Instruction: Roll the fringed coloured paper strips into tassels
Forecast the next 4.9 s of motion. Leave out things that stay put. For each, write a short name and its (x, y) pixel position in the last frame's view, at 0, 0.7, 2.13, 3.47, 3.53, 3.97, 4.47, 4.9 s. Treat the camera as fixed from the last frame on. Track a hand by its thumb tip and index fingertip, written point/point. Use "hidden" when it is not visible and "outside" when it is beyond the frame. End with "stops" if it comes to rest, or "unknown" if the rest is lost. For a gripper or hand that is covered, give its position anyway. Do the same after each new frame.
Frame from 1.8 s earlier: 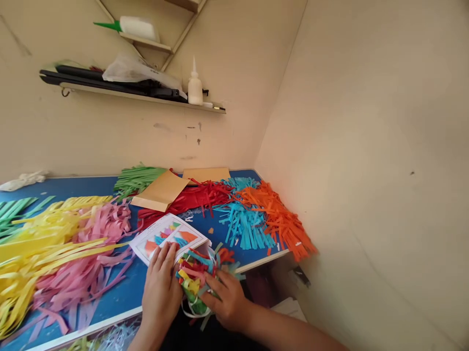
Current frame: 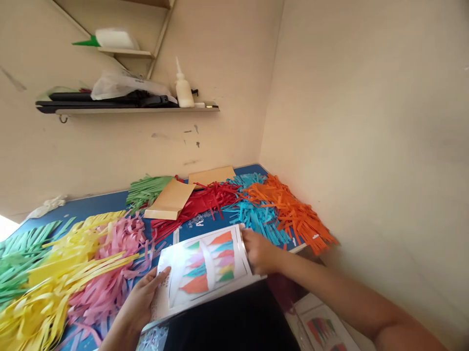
white printed tassel garland packet: (204, 269) (204, 257) (208, 253) stops
folded tan glossy paper sheet: (171, 199) (168, 195) (230, 292) (235, 289) (235, 289) (237, 311) stops
left hand: (182, 269)/(180, 265) (165, 214)/(177, 204) (186, 288)/(169, 263) (213, 295)/(212, 289) (213, 296)/(213, 291) (212, 297)/(212, 304) (211, 301)/(213, 295) (207, 299)/(216, 306)
right hand: (239, 238)/(235, 237) (235, 251)/(225, 250) (247, 263)/(245, 236) (263, 273)/(262, 270) (263, 273)/(262, 271) (268, 273)/(273, 281) (271, 273)/(277, 281) (273, 277)/(278, 286)

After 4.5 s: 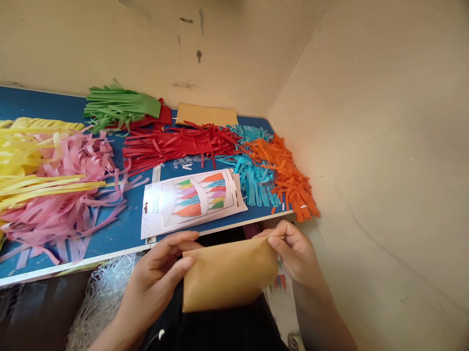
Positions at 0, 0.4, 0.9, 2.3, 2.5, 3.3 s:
folded tan glossy paper sheet: (229, 275) (231, 276) (220, 274) (201, 271) (204, 270) (205, 268)
left hand: (194, 252)/(196, 245) (190, 251)/(199, 257) (167, 242)/(177, 255) (202, 269)/(212, 267) (205, 268)/(215, 265) (209, 267)/(220, 265)
right hand: (269, 236)/(271, 243) (270, 240)/(272, 248) (258, 266)/(259, 271) (221, 256)/(225, 260) (224, 257)/(226, 262) (226, 260)/(226, 262)

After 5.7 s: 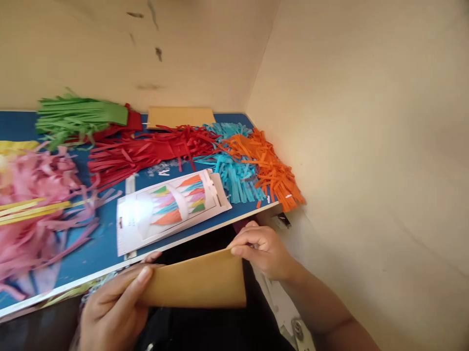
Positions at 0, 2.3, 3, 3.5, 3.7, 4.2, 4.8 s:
white printed tassel garland packet: (172, 208) (170, 243) (164, 251) (173, 246) (177, 247) (176, 244) (174, 242)
folded tan glossy paper sheet: (196, 281) (105, 192) stops
right hand: (233, 248)/(230, 255) (201, 257)/(214, 199) (186, 246)/(191, 237) (191, 227)/(202, 202) (194, 223)/(202, 197) (196, 224)/(198, 203) (195, 208)/(195, 196)

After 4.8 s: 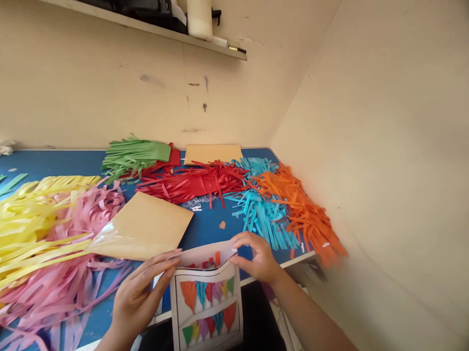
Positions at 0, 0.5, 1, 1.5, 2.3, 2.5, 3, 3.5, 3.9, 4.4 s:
white printed tassel garland packet: (207, 302) (207, 308) (206, 313) (207, 319) (187, 343) (189, 345) (196, 340) (213, 331) (232, 327) (239, 331)
left hand: (172, 271)/(178, 261) (177, 277)/(184, 278) (195, 277)/(197, 266) (190, 279)/(179, 260) (176, 306)/(178, 293) (177, 310)/(179, 294) (175, 307)/(180, 312) (213, 285)/(210, 260) (233, 290)/(247, 263) (240, 296)/(250, 272)
right hand: (231, 260)/(232, 245) (226, 263)/(232, 266) (221, 268)/(218, 259) (201, 274)/(198, 277) (183, 309)/(181, 303) (183, 308)/(183, 304) (197, 304)/(195, 304) (227, 289)/(225, 260) (235, 291)/(232, 280) (242, 305)/(234, 287)

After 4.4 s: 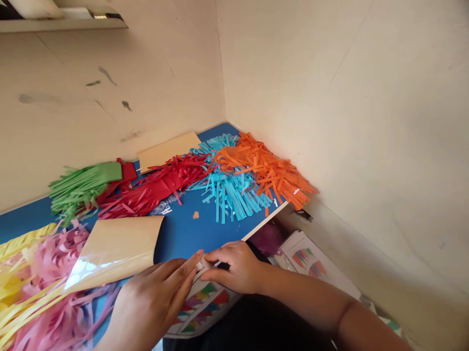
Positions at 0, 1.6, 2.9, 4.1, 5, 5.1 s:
white printed tassel garland packet: (201, 303) (169, 298) (72, 342) (67, 343) stops
folded tan glossy paper sheet: (117, 251) (117, 251) (122, 239) (161, 233) (166, 243) (167, 243)
right hand: (198, 282)/(204, 268) (201, 290)/(192, 278) (136, 216)/(141, 214) (153, 197)/(152, 193) (123, 240)/(118, 242) (123, 242)/(122, 244)

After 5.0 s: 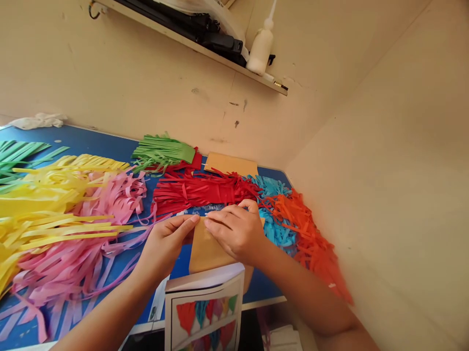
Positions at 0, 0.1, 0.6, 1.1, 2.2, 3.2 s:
white printed tassel garland packet: (205, 316) (205, 316) (205, 316) outside outside outside
folded tan glossy paper sheet: (213, 248) (213, 248) (204, 234) stops
left hand: (206, 220)/(206, 224) (206, 221)/(206, 225) (183, 236)/(176, 215) outside outside outside
right hand: (211, 228)/(204, 226) (211, 230)/(206, 229) (218, 302)/(225, 239) outside/(312, 305) outside outside

